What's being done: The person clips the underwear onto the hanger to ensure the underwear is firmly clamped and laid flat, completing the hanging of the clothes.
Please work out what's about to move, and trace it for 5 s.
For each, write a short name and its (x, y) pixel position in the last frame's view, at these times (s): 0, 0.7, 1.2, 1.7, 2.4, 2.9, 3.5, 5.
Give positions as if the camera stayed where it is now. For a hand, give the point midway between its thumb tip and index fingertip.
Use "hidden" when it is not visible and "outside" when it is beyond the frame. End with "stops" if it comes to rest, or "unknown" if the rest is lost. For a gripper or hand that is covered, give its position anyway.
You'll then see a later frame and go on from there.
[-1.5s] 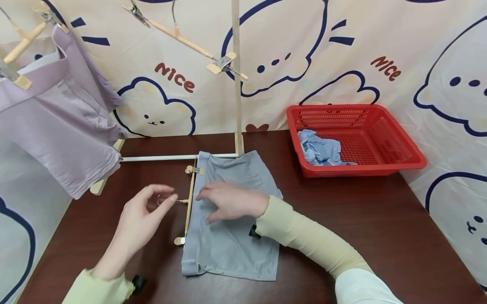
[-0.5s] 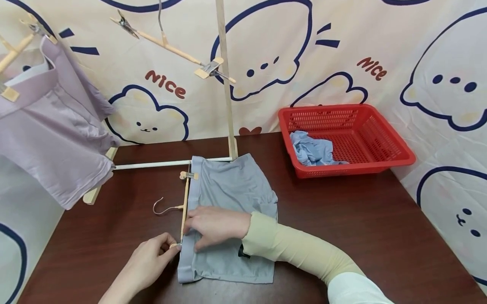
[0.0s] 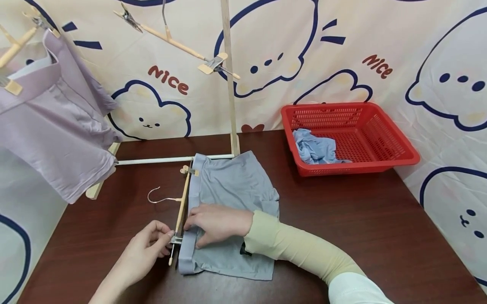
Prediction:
wooden clip hanger: (183, 201) (182, 208) (182, 204) (179, 201) (174, 197) (178, 197) (179, 196) (184, 194)
left hand: (168, 231) (171, 244) (169, 244) (155, 237) (146, 229) (153, 231) (155, 230) (163, 230)
right hand: (187, 239) (184, 244) (180, 242) (181, 240) (176, 257) (187, 252) (194, 234) (189, 256)

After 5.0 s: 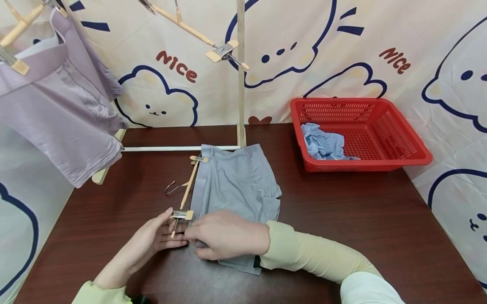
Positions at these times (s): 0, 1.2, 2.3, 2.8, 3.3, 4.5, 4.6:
grey boxer briefs: (237, 200) (239, 199) (241, 195) stops
left hand: (168, 220) (183, 219) (177, 216) (177, 215) stops
right hand: (193, 247) (201, 237) (204, 222) (203, 206) (207, 216) (202, 210) (201, 213)

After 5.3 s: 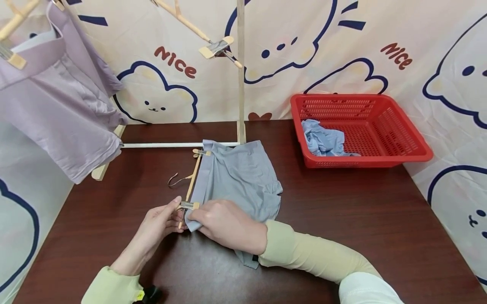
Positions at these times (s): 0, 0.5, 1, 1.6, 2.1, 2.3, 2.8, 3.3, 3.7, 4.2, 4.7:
grey boxer briefs: (238, 193) (238, 196) (235, 198) (227, 208) (217, 200) (209, 196) (181, 184) (164, 162) (150, 153) (179, 159) (209, 173)
wooden clip hanger: (193, 178) (193, 183) (190, 182) (187, 179) (177, 172) (170, 167) (149, 149) (132, 127) (119, 105) (166, 127) (221, 158)
left hand: (179, 208) (181, 193) (186, 190) (184, 194) (172, 190) (166, 186) (147, 173) (131, 150) (121, 130) (166, 149) (220, 174)
right hand: (191, 222) (186, 231) (184, 234) (212, 165) (230, 131) (234, 115) (236, 77) (230, 80) (230, 80) (228, 105) (222, 192)

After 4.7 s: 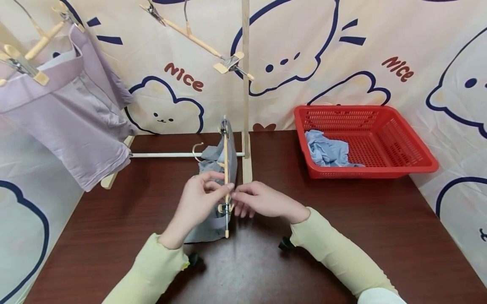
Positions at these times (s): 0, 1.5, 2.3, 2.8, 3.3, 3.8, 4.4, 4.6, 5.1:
grey boxer briefs: (215, 182) (216, 188) (216, 193) (215, 192) (215, 192) (215, 193) (214, 187) stops
wooden clip hanger: (226, 166) (249, 183) (251, 182) (250, 180) (250, 181) (250, 180) (248, 181) stops
left hand: (225, 183) (224, 217) (235, 221) (231, 224) (246, 228) (250, 226) (247, 193) (246, 194) (244, 200)
right hand: (227, 200) (255, 222) (256, 219) (256, 218) (256, 218) (253, 214) (254, 214) (252, 220) (252, 218)

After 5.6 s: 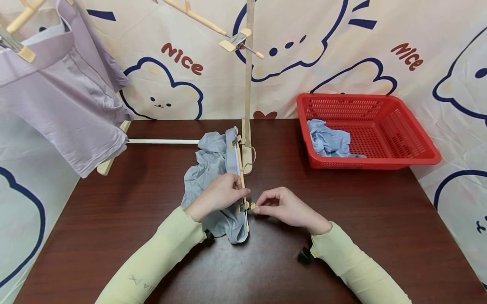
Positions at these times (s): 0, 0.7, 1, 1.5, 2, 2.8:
grey boxer briefs: (213, 176) (202, 172) (197, 173) (190, 178) (176, 168) (151, 150)
wooden clip hanger: (241, 171) (211, 144) (197, 137) (169, 126) (147, 116) (116, 91)
left hand: (240, 192) (217, 173) (202, 167) (172, 158) (147, 150) (117, 121)
right hand: (250, 211) (248, 182) (251, 165) (256, 135) (261, 99) (248, 77)

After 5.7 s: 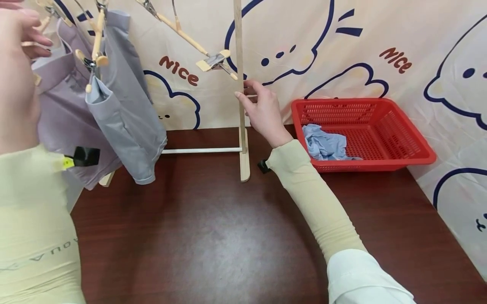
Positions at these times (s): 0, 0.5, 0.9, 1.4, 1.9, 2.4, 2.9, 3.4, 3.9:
right hand: (232, 89) (233, 90) (233, 89) (240, 95) (266, 92) (300, 84) (321, 80) (326, 90) (317, 121)

